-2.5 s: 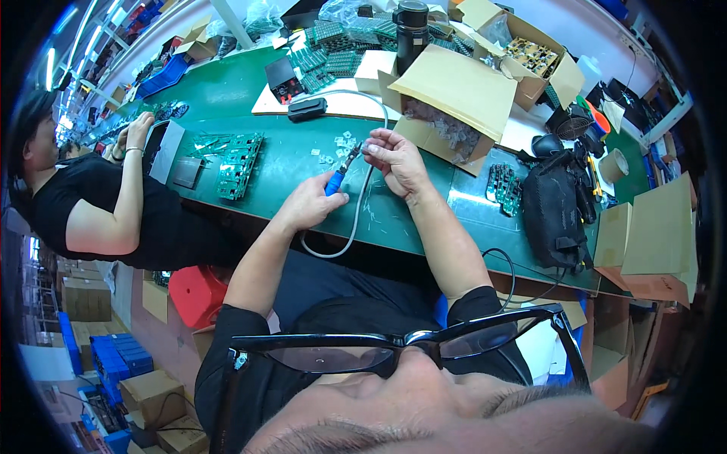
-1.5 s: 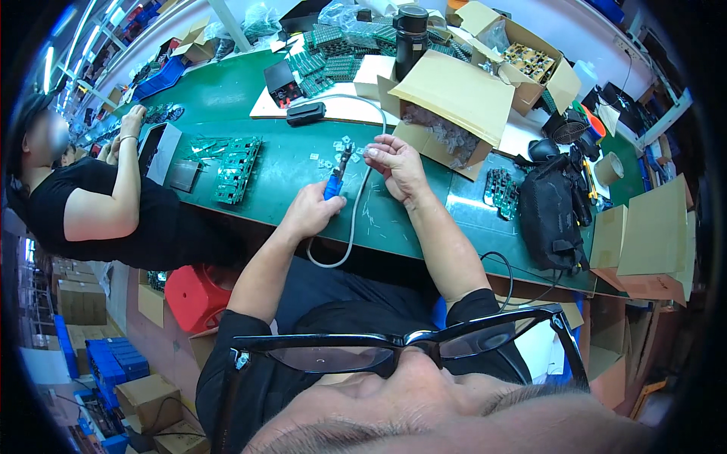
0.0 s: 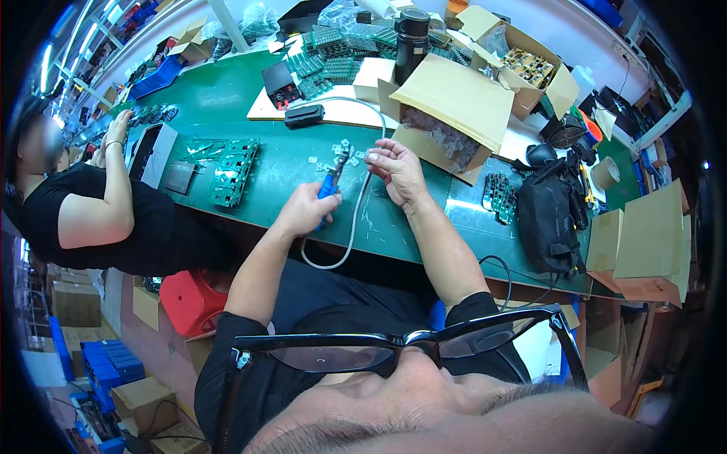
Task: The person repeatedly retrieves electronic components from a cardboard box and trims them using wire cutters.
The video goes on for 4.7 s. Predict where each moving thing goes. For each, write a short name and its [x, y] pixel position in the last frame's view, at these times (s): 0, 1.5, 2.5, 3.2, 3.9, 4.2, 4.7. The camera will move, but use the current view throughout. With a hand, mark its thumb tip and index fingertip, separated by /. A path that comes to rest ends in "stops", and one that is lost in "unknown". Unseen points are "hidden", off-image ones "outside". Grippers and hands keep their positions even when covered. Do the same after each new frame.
blue-handled wire cutters: [332, 178] [317, 178] [314, 179] [335, 182] [336, 188] stops
left hand: [338, 198]/[338, 196] [315, 183]/[343, 182] [313, 184]/[339, 182] [339, 207]/[330, 203] [334, 206]/[325, 197] stops
right hand: [372, 154]/[377, 142] [422, 144]/[420, 134] [375, 154]/[376, 149] [371, 158]/[369, 148] [368, 166]/[369, 158] stops

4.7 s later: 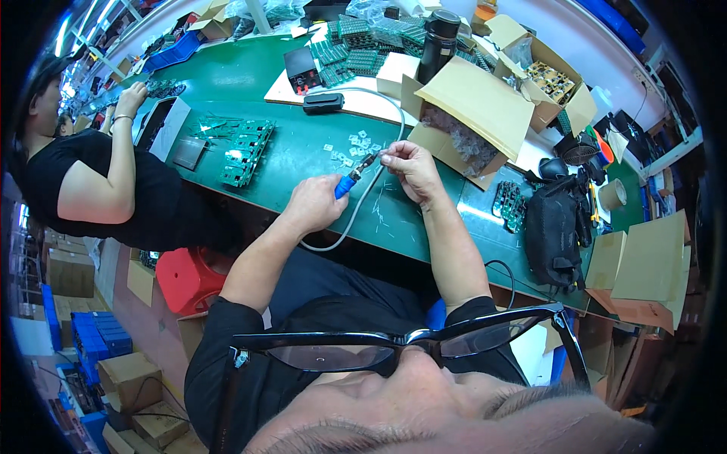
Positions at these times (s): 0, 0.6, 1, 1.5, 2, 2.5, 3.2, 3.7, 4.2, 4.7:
blue-handled wire cutters: [351, 179] [351, 177] [351, 179] [351, 179] [333, 170] [326, 165] [329, 164] [323, 166] [325, 165] [344, 178]
left hand: [344, 194]/[336, 190] [347, 195]/[339, 186] [349, 198]/[342, 191] [348, 194]/[339, 191] [336, 187]/[351, 182] [319, 177]/[351, 174] [322, 177]/[352, 175] [319, 176]/[349, 172] [320, 177]/[348, 172] [351, 201]/[353, 191]
right hand: [384, 158]/[388, 151] [387, 154]/[391, 149] [385, 156]/[389, 149] [384, 157]/[388, 150] [383, 157]/[386, 151] [382, 159]/[383, 149] [452, 145]/[453, 138] [450, 138]/[451, 135] [410, 139]/[405, 138] [396, 148]/[393, 141]

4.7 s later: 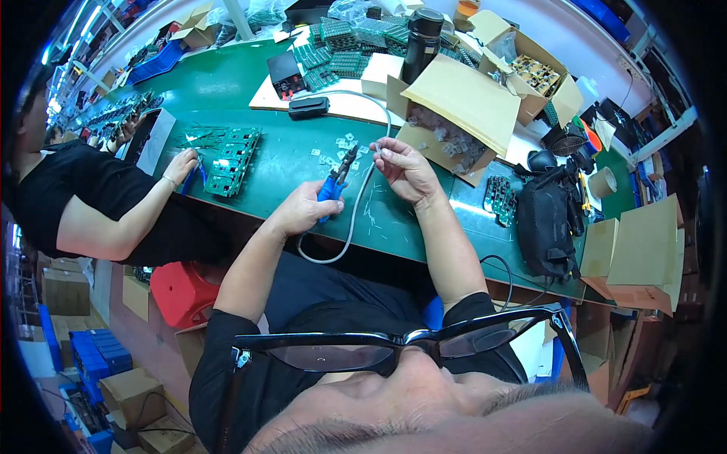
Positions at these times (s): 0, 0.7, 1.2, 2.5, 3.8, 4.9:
blue-handled wire cutters: [334, 183] [339, 184] [340, 185] [338, 186] [316, 167] [320, 172]
small clear electronic component: [374, 146] [371, 154] [369, 157] [366, 160] hidden hidden
left hand: [341, 206]/[344, 195] [344, 205]/[334, 197] [345, 200]/[332, 198] [340, 201]/[326, 205] [310, 182]/[338, 175] [324, 188]/[341, 179]
right hand: [384, 150]/[380, 143] [378, 154]/[378, 147] [374, 157]/[376, 151] [372, 158]/[374, 153] [400, 146]/[401, 143] [380, 154]/[380, 133]

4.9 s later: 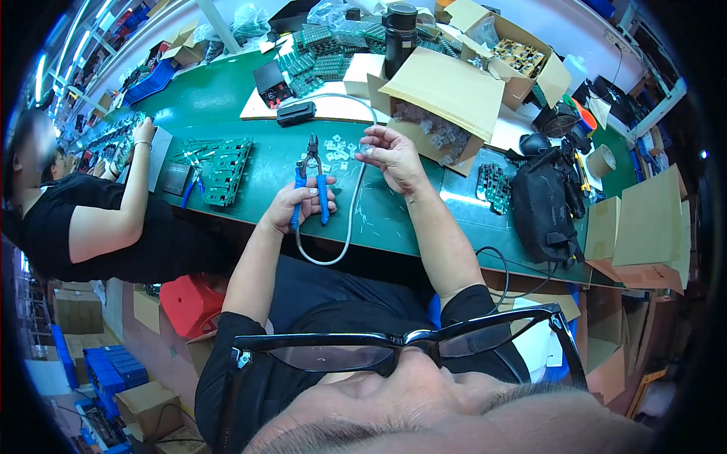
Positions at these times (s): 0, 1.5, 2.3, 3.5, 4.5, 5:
blue-handled wire cutters: [310, 175] [335, 181] [334, 183] [336, 182] [309, 175] [313, 179]
left hand: [314, 190]/[332, 180] [338, 201]/[331, 188] [335, 200]/[327, 195] [334, 200]/[325, 198] [306, 190]/[335, 180] [309, 189]/[339, 182]
right hand: [366, 152]/[365, 131] [368, 147]/[369, 129] [366, 149]/[369, 135] [364, 149]/[367, 137] [360, 153]/[363, 131] [438, 136]/[437, 127]

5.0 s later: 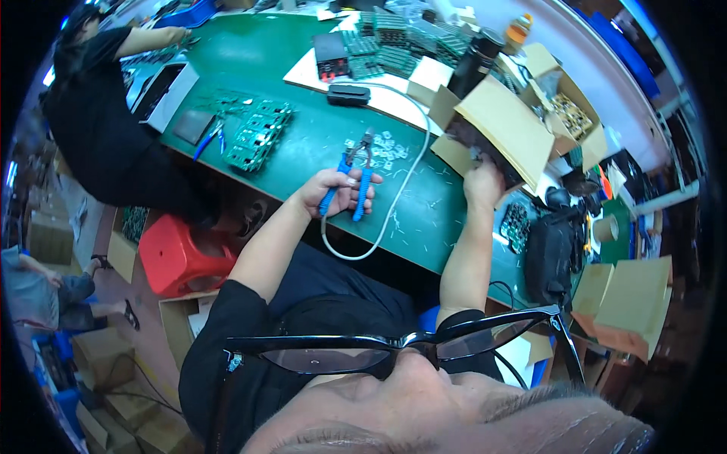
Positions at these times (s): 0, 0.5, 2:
right hand: [477, 162]/[477, 152] [477, 153]/[477, 146] [425, 155]/[423, 143]

